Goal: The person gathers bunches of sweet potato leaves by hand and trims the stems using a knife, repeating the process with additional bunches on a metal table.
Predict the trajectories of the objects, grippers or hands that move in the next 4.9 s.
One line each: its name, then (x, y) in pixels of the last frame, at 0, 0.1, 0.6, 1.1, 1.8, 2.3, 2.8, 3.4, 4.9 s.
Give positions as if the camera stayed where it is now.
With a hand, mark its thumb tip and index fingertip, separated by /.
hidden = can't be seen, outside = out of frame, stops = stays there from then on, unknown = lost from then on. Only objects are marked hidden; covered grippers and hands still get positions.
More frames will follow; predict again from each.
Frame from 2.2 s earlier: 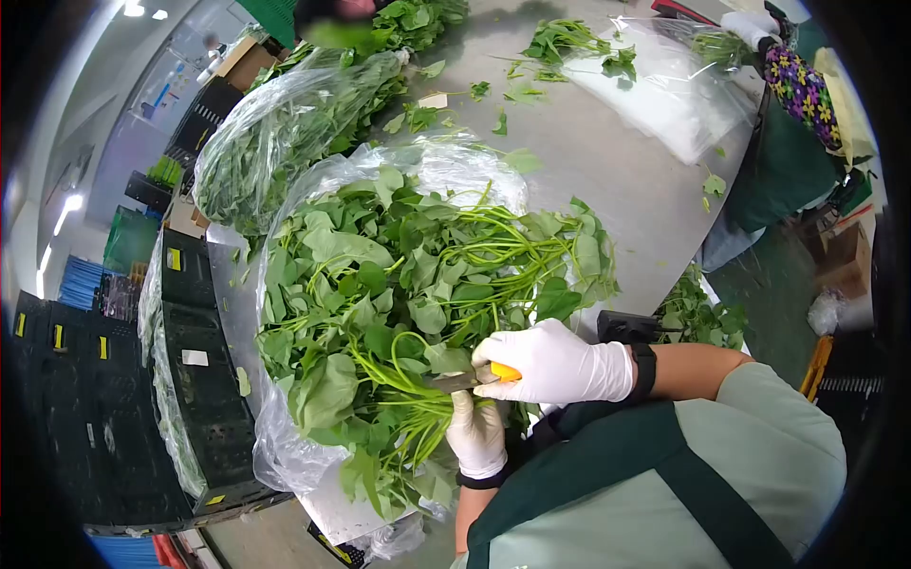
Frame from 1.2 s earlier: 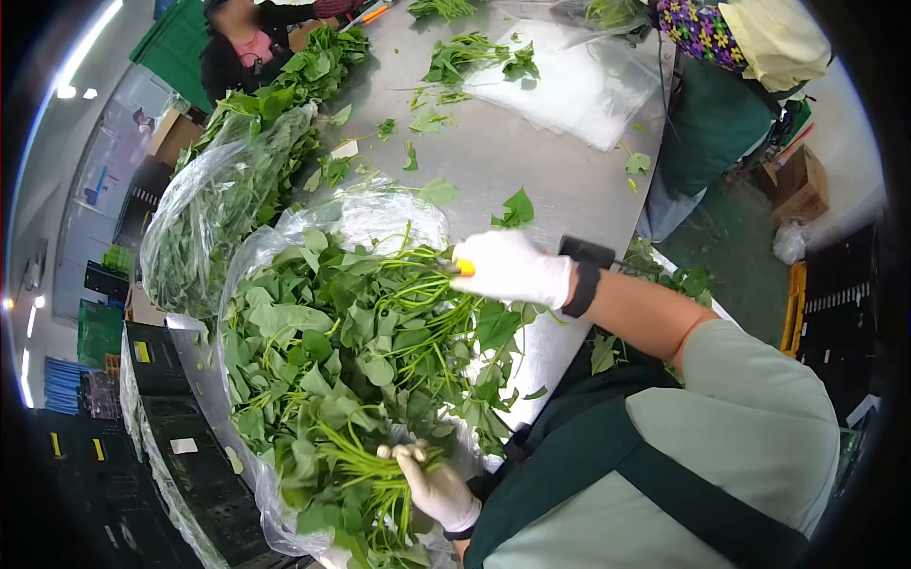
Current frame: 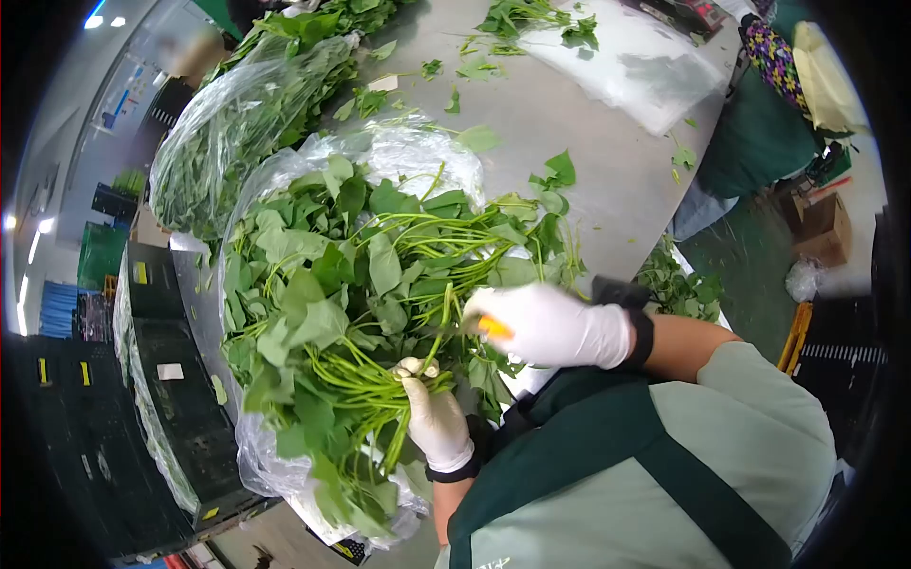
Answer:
orange-handled knife: (495, 327) (491, 337) (471, 356) (476, 195) (476, 339) (490, 312) (490, 195) (472, 301) (430, 353)
bunch of sweet potato leaves: (349, 391) (342, 394) (365, 385) (346, 407) (342, 393) (302, 427) (344, 420) (322, 359) (311, 385)
left hand: (404, 382)/(408, 363) (407, 385)/(411, 371) (415, 401)/(422, 375) (388, 398)/(392, 383) (389, 389)/(389, 369) (366, 437)/(361, 413) (397, 404)/(405, 395) (404, 338)/(409, 317) (369, 409)/(369, 378)
right hand: (490, 333)/(479, 314) (496, 335)/(485, 319) (458, 380)/(463, 371) (464, 212)/(462, 197) (469, 334)/(465, 329) (496, 321)/(494, 311) (479, 217)/(480, 203) (455, 305)/(444, 298) (411, 374)/(406, 353)

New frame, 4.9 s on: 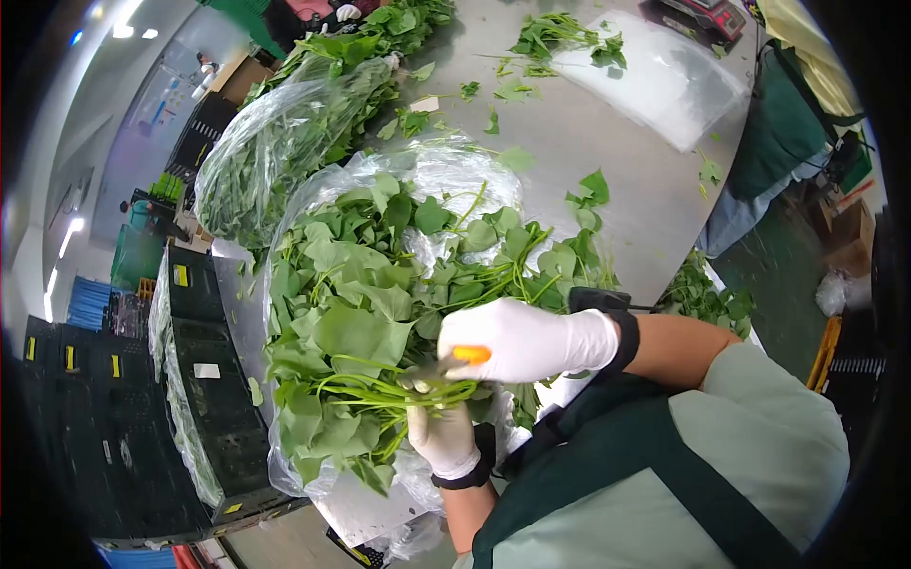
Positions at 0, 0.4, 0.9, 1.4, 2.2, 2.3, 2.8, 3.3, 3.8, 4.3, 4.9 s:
orange-handled knife: (473, 354) (507, 364) (502, 374) (541, 234) (520, 229) (521, 264) (539, 246) (525, 325) (492, 344) (474, 377) (548, 249)
bunch of sweet potato leaves: (359, 381) (363, 385) (360, 407) (384, 414) (368, 400) (367, 375) (369, 355) (358, 395) (371, 404) (375, 381) (369, 391)
left hand: (412, 406)/(414, 377) (423, 394)/(420, 367) (423, 415)/(438, 399) (425, 403)/(431, 392) (431, 375)/(439, 364) (435, 355)/(440, 335) (421, 332)/(423, 320) (413, 363)/(414, 338) (440, 385)/(437, 355) (467, 384)/(463, 361) (414, 381)/(420, 366)
right hand: (454, 373)/(450, 354) (488, 387)/(478, 362) (490, 388)/(477, 372) (549, 235)/(545, 231) (504, 250)/(502, 241) (497, 281)/(497, 266) (525, 262)/(524, 245) (538, 331)/(530, 321) (472, 369)/(461, 339) (466, 379)/(467, 366) (548, 251)/(540, 243)

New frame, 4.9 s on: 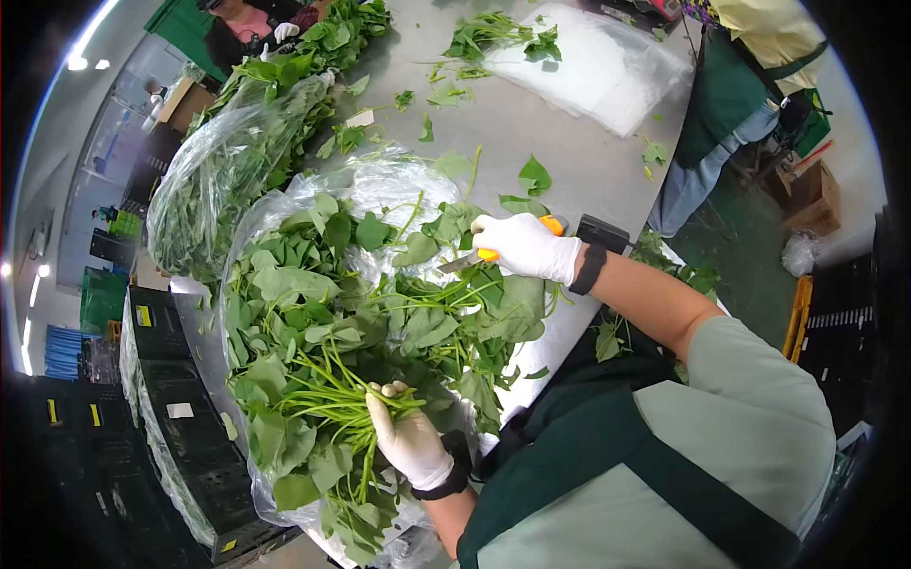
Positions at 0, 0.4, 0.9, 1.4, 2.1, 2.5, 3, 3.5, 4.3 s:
orange-handled knife: (494, 250) (493, 226) (474, 287) (482, 288) (450, 335) (467, 345) (500, 253) (500, 253) hidden
bunch of sweet potato leaves: (325, 415) (324, 421) (340, 409) (338, 411) (333, 420) (330, 415) (347, 389) (426, 358) (484, 127)
left hand: (367, 401)/(371, 385) (366, 407)/(365, 385) (396, 389)/(396, 368) (385, 389)/(389, 365) (385, 401)/(382, 376) (379, 404)/(378, 382) (414, 374)/(406, 349) (474, 351)/(455, 334) (538, 263)/(485, 209)
right hand: (490, 254)/(481, 247) (481, 242)/(481, 235) (448, 308)/(444, 289) (452, 299)/(443, 291) (414, 371)/(407, 338) (420, 366)/(412, 346) (412, 369)/(397, 341) (483, 361)/(447, 333) (494, 191)/(475, 200)

